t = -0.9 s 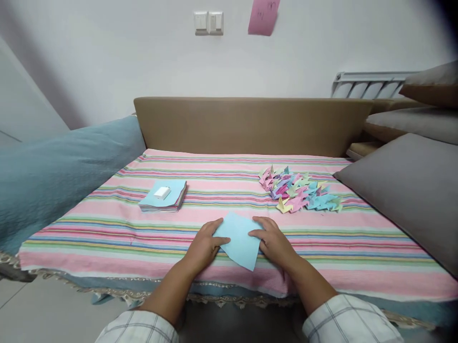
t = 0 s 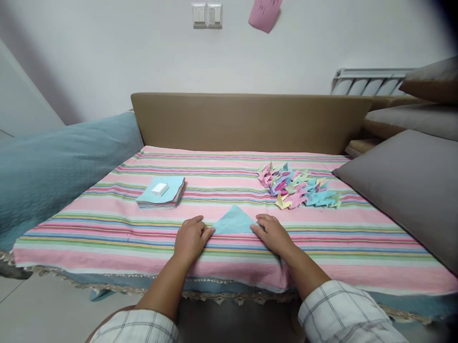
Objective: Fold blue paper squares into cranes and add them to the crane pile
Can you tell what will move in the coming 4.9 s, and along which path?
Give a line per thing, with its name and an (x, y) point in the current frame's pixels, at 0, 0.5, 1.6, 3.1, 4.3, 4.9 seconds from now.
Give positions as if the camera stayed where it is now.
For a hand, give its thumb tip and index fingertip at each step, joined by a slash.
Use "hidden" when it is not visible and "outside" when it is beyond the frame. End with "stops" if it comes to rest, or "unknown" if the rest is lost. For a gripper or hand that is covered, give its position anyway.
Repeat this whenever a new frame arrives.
left hand: (213, 229)/(207, 235) (237, 250)/(239, 234) (247, 265)/(243, 234) (225, 245)/(223, 224) (242, 270)/(245, 242) (242, 270)/(245, 243)
right hand: (252, 226)/(254, 230) (252, 227)/(253, 219) (250, 249)/(248, 229) (251, 250)/(247, 235) (250, 250)/(248, 233) (251, 248)/(249, 232)

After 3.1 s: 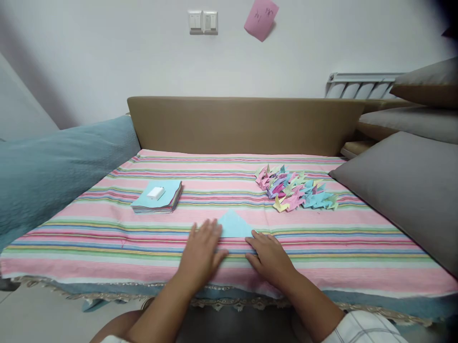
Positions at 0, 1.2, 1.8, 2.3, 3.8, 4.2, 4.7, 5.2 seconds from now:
light blue paper square: (233, 226) (231, 226) (231, 226) (232, 227) (234, 236) (235, 243) (234, 234) (234, 232)
left hand: (222, 250)/(221, 228) (240, 275)/(243, 246) (240, 275)/(243, 247) (241, 276)/(243, 247) (213, 247)/(220, 240) (210, 247)/(218, 245) (215, 248)/(213, 250) (214, 241)/(208, 247)
right hand: (249, 254)/(245, 239) (248, 254)/(246, 236) (249, 252)/(247, 235) (257, 240)/(256, 226) (245, 264)/(234, 266) (257, 248)/(248, 237) (258, 245)/(255, 243) (255, 236)/(258, 241)

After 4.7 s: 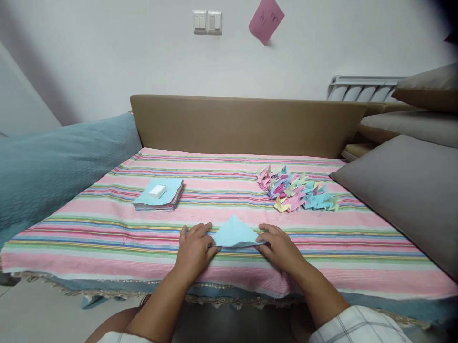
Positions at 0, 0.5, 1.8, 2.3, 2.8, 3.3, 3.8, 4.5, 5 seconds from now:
left hand: (216, 247)/(214, 249) (215, 240)/(209, 245) (247, 278)/(250, 250) (247, 277)/(250, 248) (240, 245)/(242, 234) (248, 249)/(241, 226) (250, 249)/(242, 227) (253, 263)/(241, 227) (252, 263)/(239, 226)
right hand: (259, 245)/(256, 243) (256, 236)/(260, 241) (259, 232)/(261, 237) (249, 222)/(251, 230) (242, 221)/(247, 227) (243, 223)/(247, 228) (244, 223)/(247, 228) (250, 232)/(244, 234) (248, 246)/(236, 239)

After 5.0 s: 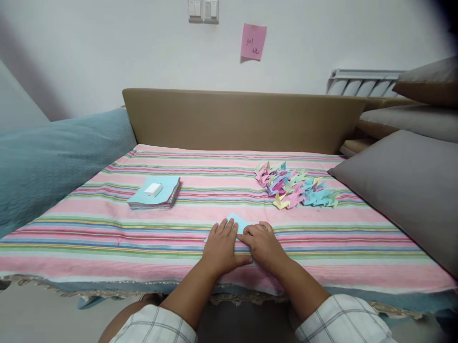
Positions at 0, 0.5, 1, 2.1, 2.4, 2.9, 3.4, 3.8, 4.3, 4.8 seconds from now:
right hand: (247, 244)/(235, 237) (244, 251)/(237, 240) (255, 242)/(251, 241) (252, 246)/(240, 238) (246, 245)/(241, 244) (269, 240)/(260, 242) (262, 238)/(251, 236) (243, 249)/(236, 242) (250, 242)/(246, 243) (272, 240)/(264, 244)

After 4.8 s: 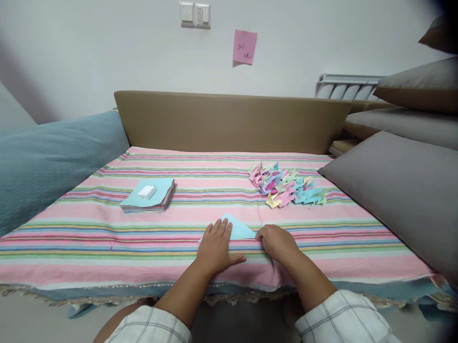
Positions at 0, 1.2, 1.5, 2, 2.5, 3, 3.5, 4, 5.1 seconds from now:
light blue paper square: (236, 228) (226, 228) (226, 229) (226, 230) (225, 231) (226, 229) (225, 230) (227, 228) (229, 229)
right hand: (265, 239)/(257, 243) (240, 245)/(229, 244) (241, 245)/(228, 244) (244, 247)/(227, 244) (244, 247)/(229, 245) (239, 247)/(225, 241) (241, 246)/(225, 242) (237, 247)/(225, 241) (272, 239)/(262, 243)

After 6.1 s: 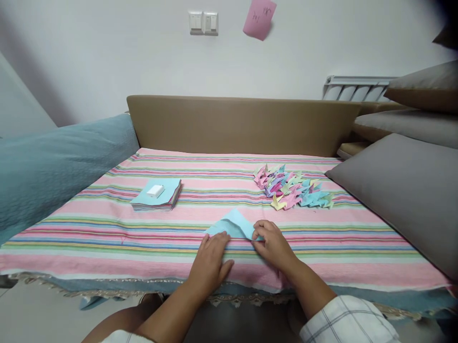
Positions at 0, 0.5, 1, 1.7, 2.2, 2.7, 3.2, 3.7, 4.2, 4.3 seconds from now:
light blue paper square: (234, 226) (230, 234) (234, 237) (229, 231) stops
left hand: (228, 260)/(230, 238) (215, 250)/(222, 237) (213, 248)/(220, 246) (213, 246)/(211, 249) (209, 238)/(203, 245) (208, 237)/(203, 244) (219, 241)/(226, 237) (234, 265)/(237, 239) (229, 269)/(232, 241) (223, 267)/(225, 241)
right hand: (257, 241)/(254, 240) (248, 252)/(245, 253) (236, 264)/(228, 252) (249, 239)/(250, 244) (248, 232)/(255, 239) (248, 232)/(255, 239) (248, 233)/(255, 235) (262, 234)/(258, 229) (247, 246)/(237, 242) (250, 244)/(241, 241)

